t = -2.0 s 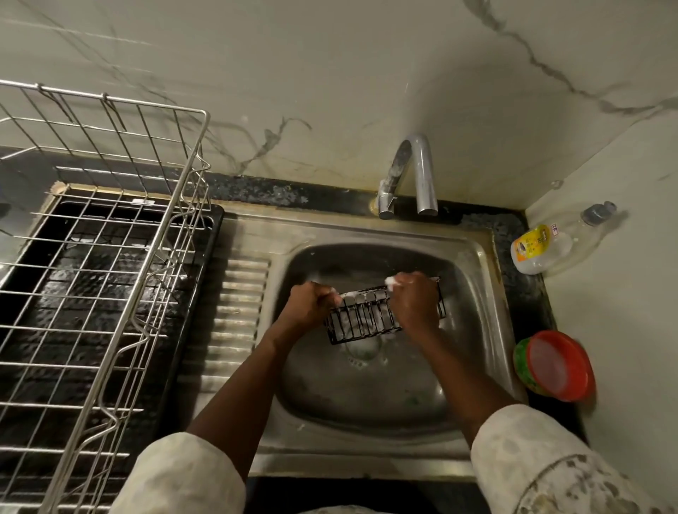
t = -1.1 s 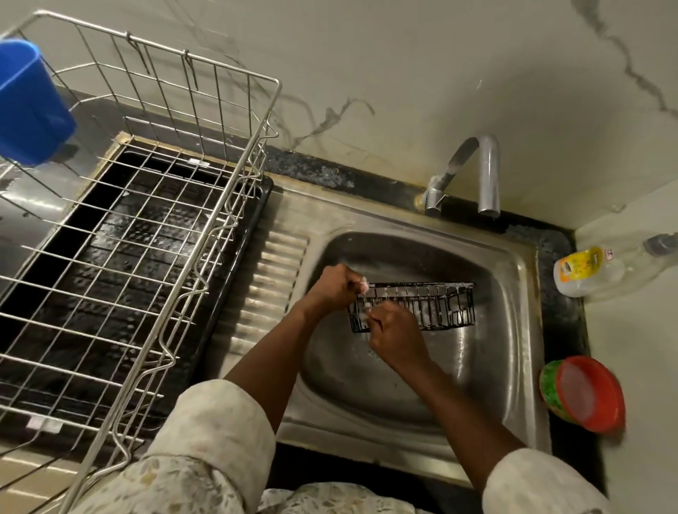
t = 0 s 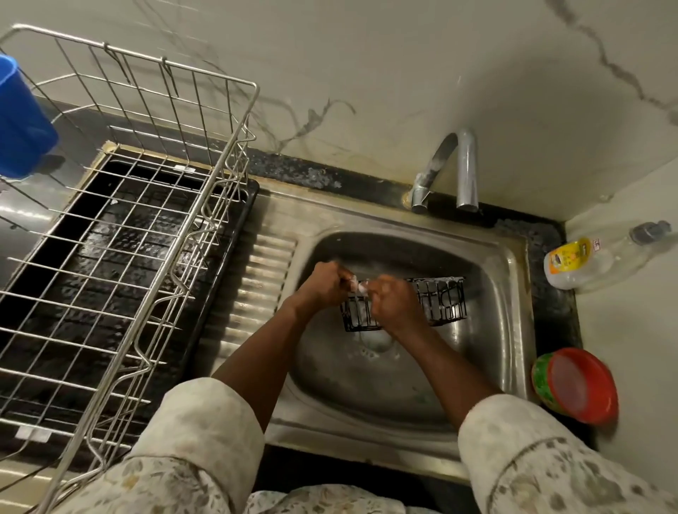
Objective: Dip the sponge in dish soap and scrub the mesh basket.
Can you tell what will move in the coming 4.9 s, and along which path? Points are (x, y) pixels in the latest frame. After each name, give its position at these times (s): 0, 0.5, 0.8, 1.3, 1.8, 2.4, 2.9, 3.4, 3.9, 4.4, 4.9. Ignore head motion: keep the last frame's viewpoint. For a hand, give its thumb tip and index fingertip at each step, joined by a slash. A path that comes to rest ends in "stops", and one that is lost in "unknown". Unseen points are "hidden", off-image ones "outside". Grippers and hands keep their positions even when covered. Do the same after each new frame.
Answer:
black wire mesh basket: (405, 303) (404, 302) (403, 302) (401, 300) (397, 295) (399, 299) (398, 300) (401, 299) (407, 306) (420, 288) (400, 286)
small soapy green sponge: (363, 287) (374, 289) (378, 289) (387, 278) (394, 291) (408, 287) (430, 285) (449, 286) (471, 299) (464, 260) (399, 257)
left hand: (345, 286)/(352, 291) (360, 281)/(356, 290) (362, 279)/(359, 288) (367, 281)/(368, 284) (359, 271)/(364, 278) (385, 277)/(381, 284) (384, 276)/(381, 286) (387, 280)/(391, 283) (454, 293)/(449, 300) (426, 242)/(415, 273) (391, 241)/(393, 261)
right hand: (375, 295)/(366, 298) (388, 300)/(377, 296) (389, 307)/(375, 300) (398, 289)/(388, 287) (407, 290)/(397, 285) (415, 306)/(404, 291) (439, 296)/(433, 283) (459, 297)/(455, 281) (476, 306)/(473, 306) (472, 261)/(466, 248) (408, 262)/(399, 250)

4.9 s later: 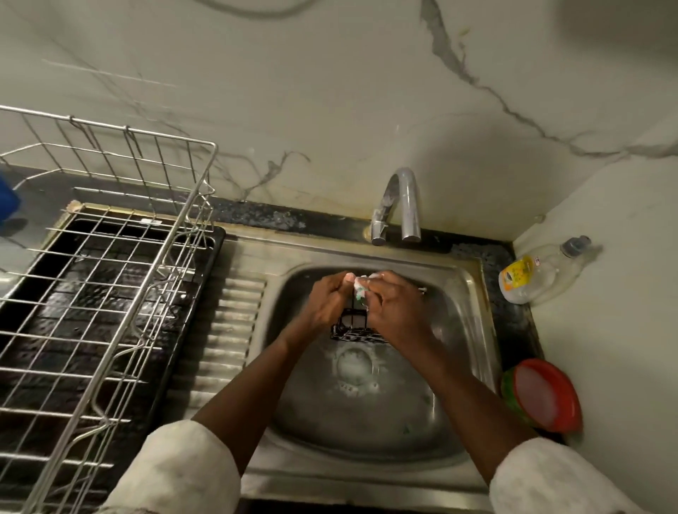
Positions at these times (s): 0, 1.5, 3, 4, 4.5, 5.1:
black wire mesh basket: (366, 316) (370, 312) (383, 309) (380, 314) (381, 310) (383, 317)
small soapy green sponge: (361, 288) (393, 283) (367, 317) (370, 295) (424, 297) (376, 286)
left hand: (353, 274)/(357, 293) (348, 281)/(345, 295) (349, 281)/(352, 293) (351, 288)/(349, 302) (351, 281)/(355, 294) (337, 292)/(344, 303)
right hand: (370, 292)/(360, 282) (402, 292)/(396, 281) (371, 323)/(362, 320) (383, 297)/(376, 285) (435, 298)/(430, 296) (382, 284)/(380, 280)

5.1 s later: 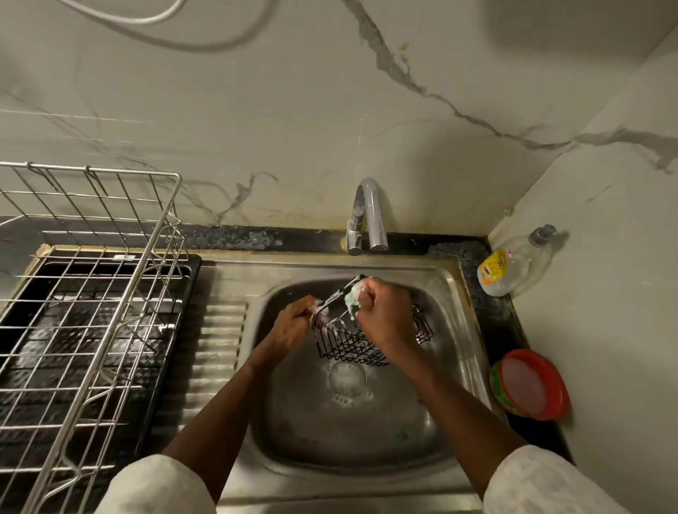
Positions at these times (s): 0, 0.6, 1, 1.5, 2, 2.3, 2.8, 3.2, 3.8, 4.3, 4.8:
black wire mesh basket: (366, 326) (367, 335) (366, 328) (361, 330) (358, 333) (356, 333) (353, 331) (354, 331) (357, 332) stops
small soapy green sponge: (355, 297) (377, 320) (345, 317) (336, 306) (368, 314) (368, 310) (404, 301) (358, 296) (383, 307) (398, 319) (322, 332)
left hand: (318, 306)/(326, 316) (333, 284)/(336, 328) (319, 279)/(331, 315) (300, 286)/(313, 310) (299, 297)/(312, 323) (296, 300)/(310, 326) (290, 300)/(305, 324) (291, 301)/(307, 327) stops
right hand: (361, 294)/(358, 290) (381, 317)/(379, 309) (357, 317)/(346, 313) (349, 312)/(336, 303) (370, 319)/(363, 314) (380, 311)/(372, 304) (408, 306)/(407, 297) (376, 308)/(367, 288) (393, 326)/(389, 307) (407, 337)/(403, 320) (330, 331)/(325, 330)

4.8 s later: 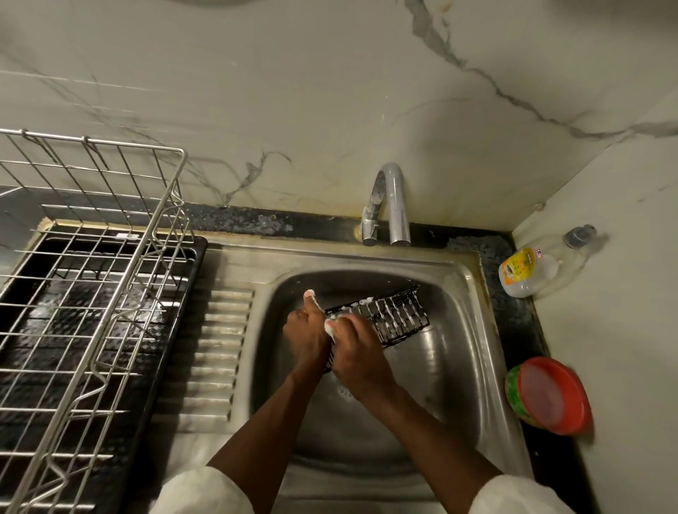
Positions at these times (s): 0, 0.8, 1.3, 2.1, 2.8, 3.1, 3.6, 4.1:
black wire mesh basket: (371, 326) (368, 330) (338, 331) (366, 318) (363, 313) (358, 315) (361, 321) (342, 349)
small soapy green sponge: (331, 326) (409, 289) (395, 274) (394, 270) (346, 309) (381, 289) (382, 283) (361, 309)
left hand: (302, 293)/(320, 319) (338, 298)/(314, 332) (377, 278)/(370, 304) (324, 299)/(322, 292) (315, 286)/(319, 303) (326, 276)/(332, 306) (348, 279)/(337, 310) (306, 315)/(308, 316)
right hand: (339, 326)/(334, 324) (410, 301)/(414, 289) (407, 274)/(406, 266) (397, 278)/(390, 259) (357, 316)/(341, 306) (394, 292)/(382, 283) (393, 290)/(389, 275) (368, 309)/(365, 314)

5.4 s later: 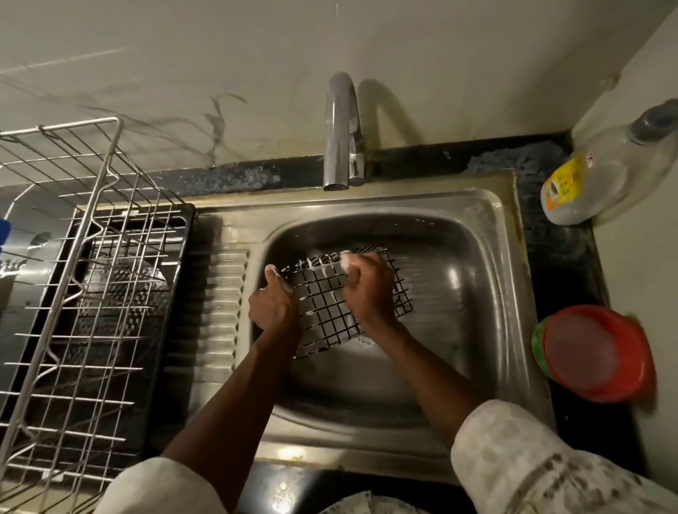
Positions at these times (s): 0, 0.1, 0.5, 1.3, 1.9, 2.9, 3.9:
small soapy green sponge: (346, 262) (324, 266) (383, 240) (376, 271) (340, 280) (404, 279) (356, 314)
right hand: (355, 266)/(347, 258) (333, 265)/(324, 258) (389, 250)/(384, 241) (385, 278)/(378, 268) (352, 283)/(345, 279) (409, 287)/(405, 281) (365, 319)/(356, 315)

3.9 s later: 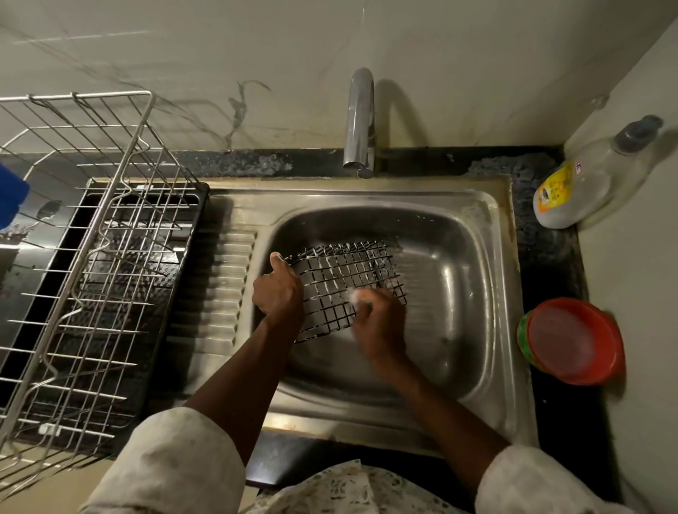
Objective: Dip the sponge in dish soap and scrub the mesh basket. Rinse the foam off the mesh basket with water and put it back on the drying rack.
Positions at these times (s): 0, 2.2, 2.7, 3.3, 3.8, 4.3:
black wire mesh basket: (341, 289) hidden (341, 286) (355, 276) (370, 273) (383, 282)
small soapy green sponge: (356, 297) (312, 261) (366, 309) (413, 295) (435, 280) (506, 295)
right hand: (364, 302)/(356, 298) (318, 258)/(311, 254) (377, 305)/(367, 298) (420, 291)/(413, 293) (438, 292)/(431, 280) (518, 310)/(523, 301)

